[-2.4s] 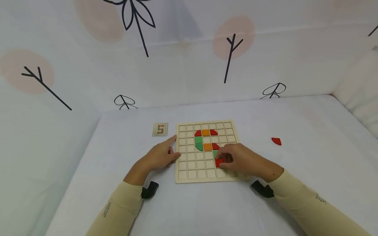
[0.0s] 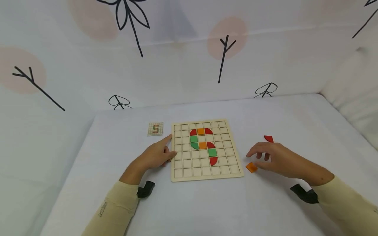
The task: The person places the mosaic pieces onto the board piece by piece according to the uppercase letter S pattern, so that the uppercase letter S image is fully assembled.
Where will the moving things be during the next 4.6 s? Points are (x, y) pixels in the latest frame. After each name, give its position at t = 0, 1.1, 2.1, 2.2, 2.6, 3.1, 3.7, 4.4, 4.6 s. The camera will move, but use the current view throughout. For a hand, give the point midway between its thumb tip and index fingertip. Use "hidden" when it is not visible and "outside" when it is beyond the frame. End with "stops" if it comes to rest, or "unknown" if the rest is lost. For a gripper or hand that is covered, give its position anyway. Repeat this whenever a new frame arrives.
orange square mosaic piece: (252, 168) (251, 168) (228, 154) (223, 153) (211, 148) (203, 153) (204, 161) stops
right hand: (257, 162) (255, 171) (231, 158) (226, 156) (213, 151) (205, 156) (207, 163) stops

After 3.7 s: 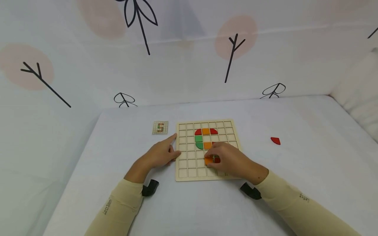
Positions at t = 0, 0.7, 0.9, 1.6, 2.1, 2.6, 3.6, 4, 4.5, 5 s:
right hand: (212, 164) (213, 165) (214, 165) (214, 165) (216, 158) (244, 144) (282, 138) (283, 142) stops

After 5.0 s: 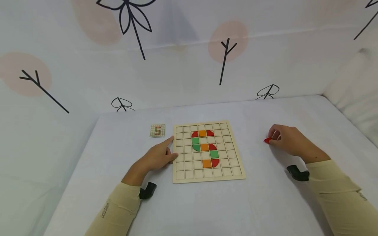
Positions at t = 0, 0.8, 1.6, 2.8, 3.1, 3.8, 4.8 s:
red quarter-circle mosaic piece: (268, 140) (261, 141) (223, 131) (199, 149) (198, 153) (197, 160) (197, 162)
right hand: (276, 142) (267, 142) (228, 132) (203, 150) (201, 153) (200, 161) (200, 164)

